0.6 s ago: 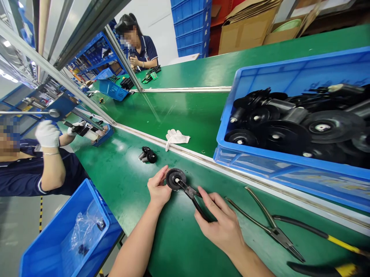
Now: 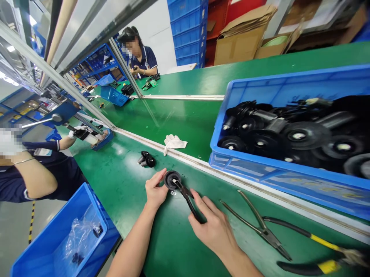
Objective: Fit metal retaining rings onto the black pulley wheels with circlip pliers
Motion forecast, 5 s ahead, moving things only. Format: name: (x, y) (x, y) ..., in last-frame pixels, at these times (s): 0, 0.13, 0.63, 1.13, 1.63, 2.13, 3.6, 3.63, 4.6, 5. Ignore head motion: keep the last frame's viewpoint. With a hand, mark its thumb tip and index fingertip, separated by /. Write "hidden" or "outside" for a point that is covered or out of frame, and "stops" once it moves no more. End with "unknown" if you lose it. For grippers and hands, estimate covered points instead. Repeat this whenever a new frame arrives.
black circlip pliers: (187, 195) (188, 196) (197, 193) (206, 190) (216, 187) (214, 189) (193, 193) (190, 193) (200, 190) (201, 189)
black pulley wheel: (172, 180) (172, 177) outside hidden hidden hidden hidden hidden hidden hidden
left hand: (172, 180)/(168, 169) (172, 180)/(164, 167) outside (316, 171)/(296, 135) (163, 192)/(164, 180) (164, 189)/(167, 178) (168, 174)/(162, 171) (167, 174)/(162, 172) (182, 194)/(188, 189) (188, 196)/(194, 193)

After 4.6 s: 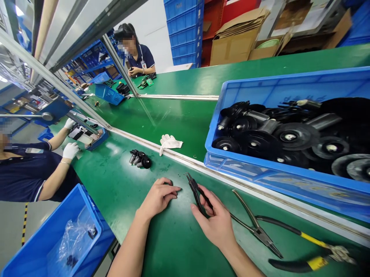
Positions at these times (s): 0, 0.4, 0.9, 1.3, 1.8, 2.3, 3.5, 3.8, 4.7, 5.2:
black circlip pliers: (195, 191) (196, 190) (195, 188) (193, 187) (191, 189) (185, 195) (183, 200) (183, 200) (186, 196) (189, 195)
black pulley wheel: (146, 162) (146, 162) (146, 162) (146, 162) (146, 162) (146, 162) (146, 162) (146, 162) (151, 167) (162, 172)
small metal retaining ring: hidden hidden hidden hidden hidden (169, 180) (168, 191) (168, 192) (173, 184) (175, 183)
left hand: (178, 194)/(183, 190) (183, 197)/(190, 193) unknown
right hand: (194, 203)/(196, 186) (194, 203)/(197, 186) (194, 202)/(195, 184) (193, 201)/(195, 184) (194, 203)/(194, 186) (194, 205)/(190, 189) (195, 206)/(188, 189) (196, 206)/(189, 188) (196, 205)/(192, 187) (197, 205)/(196, 186)

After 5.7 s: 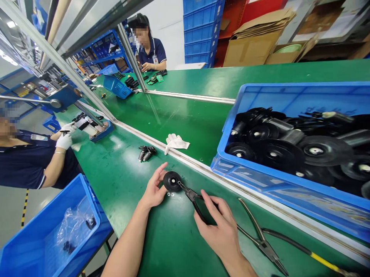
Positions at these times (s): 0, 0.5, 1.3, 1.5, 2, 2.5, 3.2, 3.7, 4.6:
left hand: (172, 183)/(167, 164) (171, 183)/(168, 166) (170, 183)/(171, 172) (170, 185)/(171, 174) (170, 183)/(169, 172) (175, 185)/(169, 170) (176, 186)/(168, 171) (175, 186)/(166, 169) (175, 183)/(170, 169)
right hand: (200, 207)/(201, 190) (200, 206)/(198, 191) (203, 209)/(196, 193) (204, 210)/(196, 194) (203, 211)/(195, 193) (198, 212)/(195, 194) (196, 211)/(194, 195) (195, 212)/(195, 195) (196, 210)/(194, 191)

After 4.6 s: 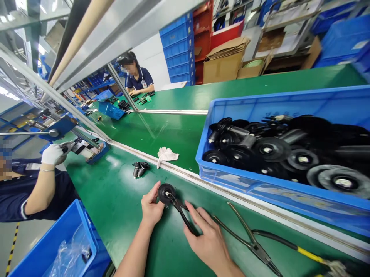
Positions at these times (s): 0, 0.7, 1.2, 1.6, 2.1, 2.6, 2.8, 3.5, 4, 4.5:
black circlip pliers: (179, 207) (192, 204) (201, 202) (203, 197) (202, 196) stops
black pulley wheel: (166, 194) (250, 195) hidden hidden hidden hidden hidden hidden hidden hidden
left hand: (168, 196)/(163, 182) (264, 217)/(224, 163) (262, 152)/(235, 122) (153, 214)/(150, 201) (162, 205)/(164, 193) (165, 205)/(169, 193) (165, 208)/(169, 195) (166, 210)/(170, 194) (173, 213)/(178, 202) (171, 230)/(177, 217)
right hand: (190, 221)/(186, 201) (198, 213)/(192, 208) (198, 213)/(191, 191) (199, 210)/(194, 190) (198, 211)/(194, 191) stops

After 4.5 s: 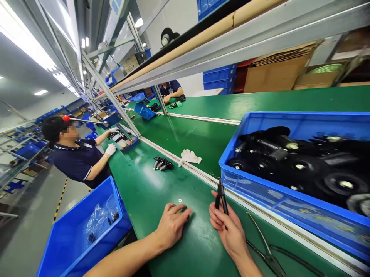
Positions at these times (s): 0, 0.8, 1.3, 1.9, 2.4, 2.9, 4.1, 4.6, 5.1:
black circlip pliers: (221, 195) outside outside outside hidden hidden hidden hidden outside
black pulley wheel: hidden hidden hidden hidden hidden hidden (163, 169) (154, 183) outside
left hand: (185, 219)/(193, 210) (179, 214)/(182, 202) unknown
right hand: (215, 208)/(214, 194) outside/(182, 245) unknown

